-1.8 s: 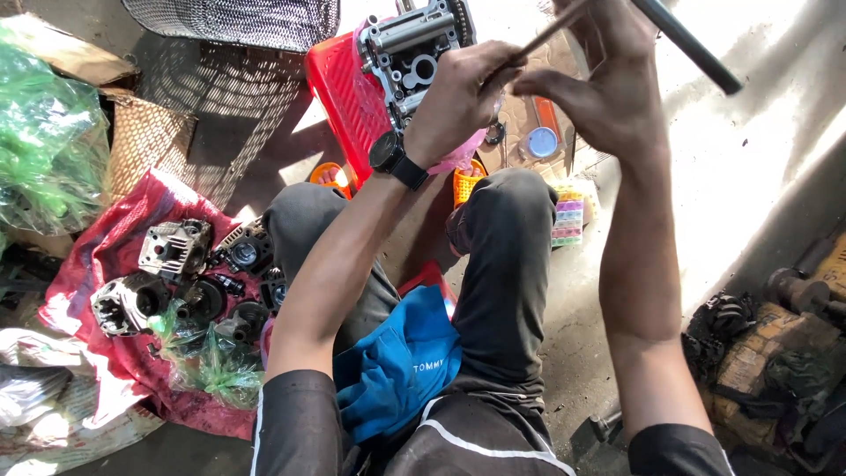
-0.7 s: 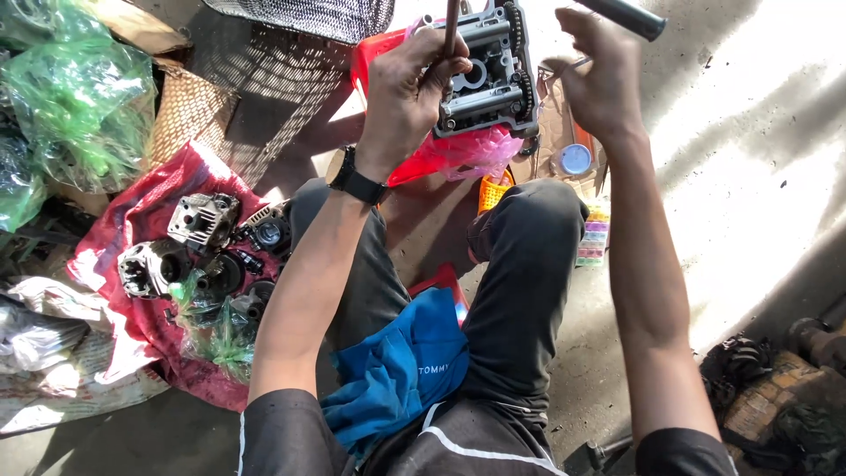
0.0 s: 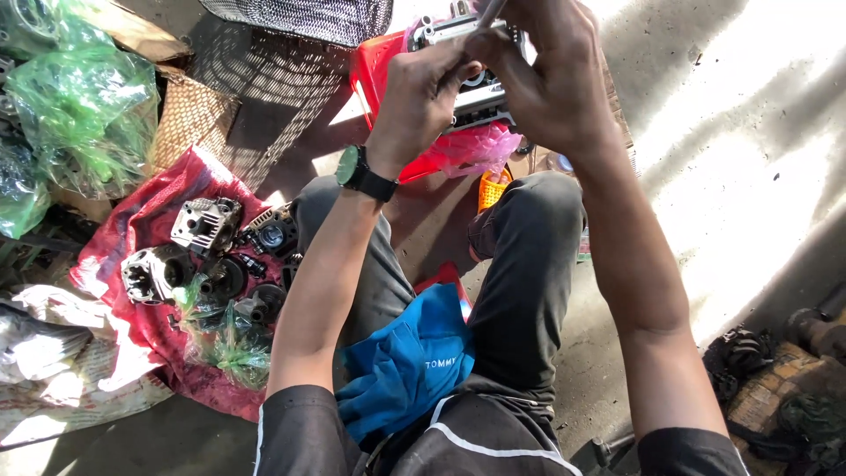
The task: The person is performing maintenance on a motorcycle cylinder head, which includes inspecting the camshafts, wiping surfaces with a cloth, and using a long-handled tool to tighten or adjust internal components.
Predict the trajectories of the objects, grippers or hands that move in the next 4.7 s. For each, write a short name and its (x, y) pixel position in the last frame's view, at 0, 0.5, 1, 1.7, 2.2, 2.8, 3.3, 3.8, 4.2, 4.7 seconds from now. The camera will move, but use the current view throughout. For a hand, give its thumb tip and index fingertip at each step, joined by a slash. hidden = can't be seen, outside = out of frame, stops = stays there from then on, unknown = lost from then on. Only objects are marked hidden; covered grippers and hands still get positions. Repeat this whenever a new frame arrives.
T-handle socket wrench: (490, 15) (465, 46) (477, 43) (362, 15) outside outside outside outside outside outside
left hand: (475, 75)/(481, 41) (475, 75)/(476, 27) (484, 70)/(489, 37) outside outside outside outside outside stops

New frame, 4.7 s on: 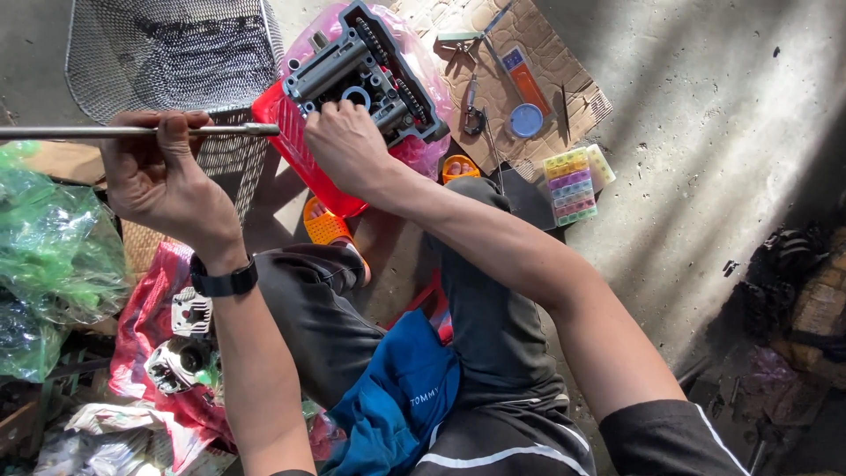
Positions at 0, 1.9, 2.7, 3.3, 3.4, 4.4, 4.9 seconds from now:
T-handle socket wrench: (112, 132) hidden (137, 164) (156, 166) (167, 159) (250, 119) (269, 134)
small steel bolt: hidden (481, 35) (310, 143) hidden hidden hidden hidden
right hand: (333, 131)/(329, 131) (487, 39)/(479, 31) (321, 130)/(319, 127) (329, 146)/(301, 140) (307, 130)/(266, 121) (223, 150)/(202, 149) (239, 127)/(226, 133)

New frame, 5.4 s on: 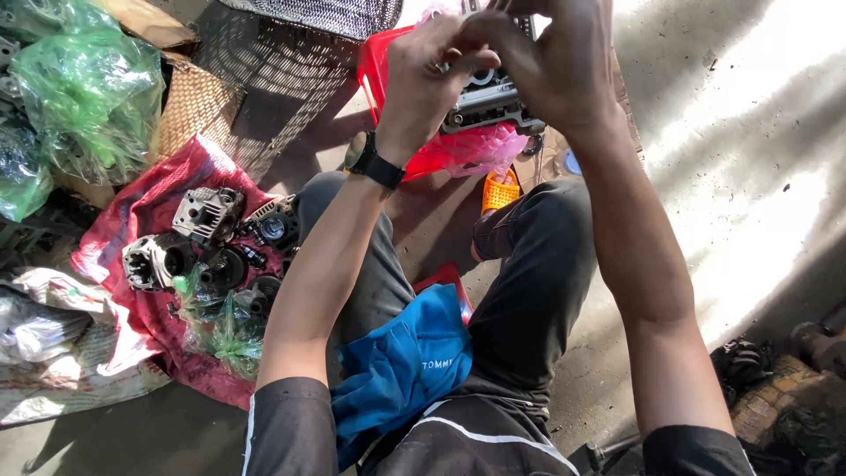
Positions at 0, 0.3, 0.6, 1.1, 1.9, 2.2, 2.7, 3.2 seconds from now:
T-handle socket wrench: (486, 26) (487, 18) (486, 21) (504, 13) (469, 22) (471, 7) (468, 16) (467, 15)
left hand: (499, 62)/(485, 37) (498, 66)/(484, 45) (487, 71)/(488, 55) (489, 65)/(494, 43) (493, 55)/(494, 42) (491, 48)/(492, 36) stops
right hand: (466, 23)/(495, 7) (472, 11)/(489, 11) (468, 30)/(488, 20) (464, 23)/(495, 9) (536, 109)/(527, 66) (538, 113)/(527, 63) (532, 113)/(526, 64) (533, 118)/(525, 63)

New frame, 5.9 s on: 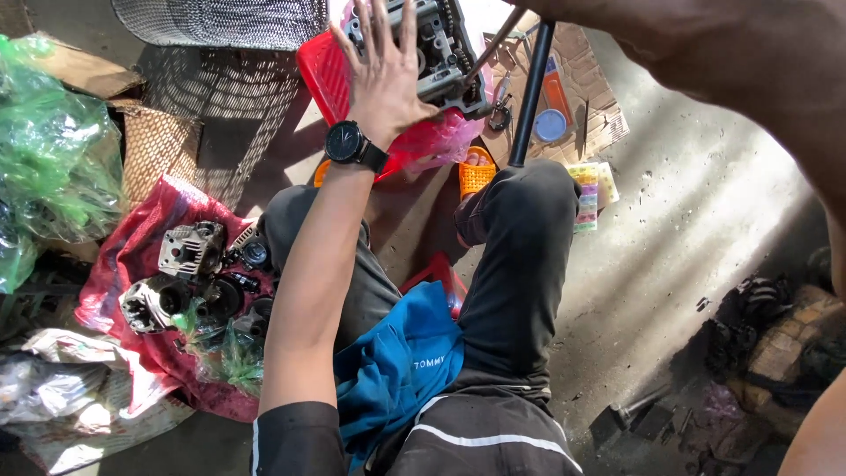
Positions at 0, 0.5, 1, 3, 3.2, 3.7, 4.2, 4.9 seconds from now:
T-handle socket wrench: hidden hidden (756, 196) (582, 256) stops
feeler gauge with fanned blades: hidden hidden hidden outside outside outside outside (397, 2)
left hand: (444, 107)/outside (428, 104)/outside (457, 99)/(411, 2) (358, 84)/(345, 76) (483, 48)/(484, 27) (507, 17)/(492, 26) (390, 83)/(379, 56) (408, 120)/(424, 80)

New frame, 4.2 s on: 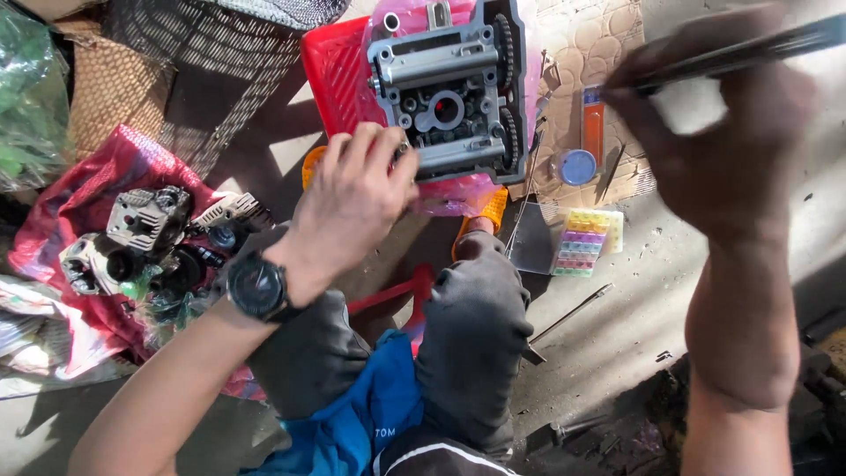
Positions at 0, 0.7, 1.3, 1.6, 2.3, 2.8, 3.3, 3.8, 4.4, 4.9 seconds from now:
feeler gauge with fanned blades: (714, 61) (444, 89) (439, 120) (433, 132) (427, 155) (423, 137) (407, 159) (405, 121) (410, 139) (399, 145)
left hand: (414, 182)/(407, 153) (426, 224)/(456, 178) (433, 241)/(451, 199) (428, 245)/(445, 205) (428, 248)/(449, 200) (431, 247)/(453, 212) (430, 245)/(454, 192) (434, 250)/(450, 209) (435, 249)/(450, 208) (435, 255)/(448, 221)
right hand: (602, 79)/(637, 72) (457, 92)/(459, 77) (469, 94)/(454, 89) (457, 88)/(444, 90) (461, 100)/(442, 103) (446, 84)/(427, 83) (432, 125)/(416, 107) (431, 127)/(419, 104) (433, 124)/(426, 112) (436, 126)/(426, 122)

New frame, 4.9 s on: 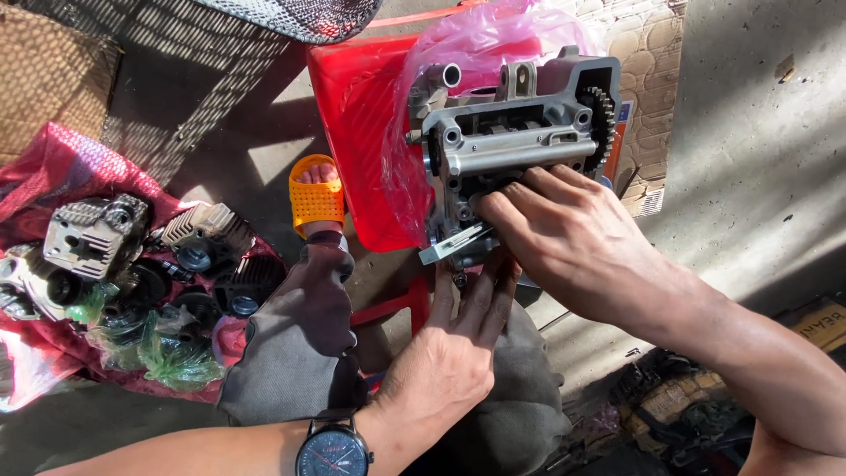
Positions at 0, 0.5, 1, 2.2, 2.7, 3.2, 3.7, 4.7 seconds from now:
feeler gauge with fanned blades: (460, 241) (759, 81) (759, 161) (700, 274) (657, 226) (754, 114) (679, 129) (779, 139)
left hand: (487, 358)/(497, 309) (509, 311)/(508, 288) (516, 284)/(544, 261) (559, 349)/(547, 363) (540, 322)/(523, 332) (506, 339)/(527, 281) (505, 337)/(524, 278) (506, 333)/(518, 285)
right hand: (508, 220)/(499, 219) (630, 209)/(679, 135) (688, 193)/(634, 171) (624, 299)/(642, 251) (612, 234)/(629, 223) (537, 181)/(557, 175) (523, 181)/(533, 195) (590, 168)/(612, 168)

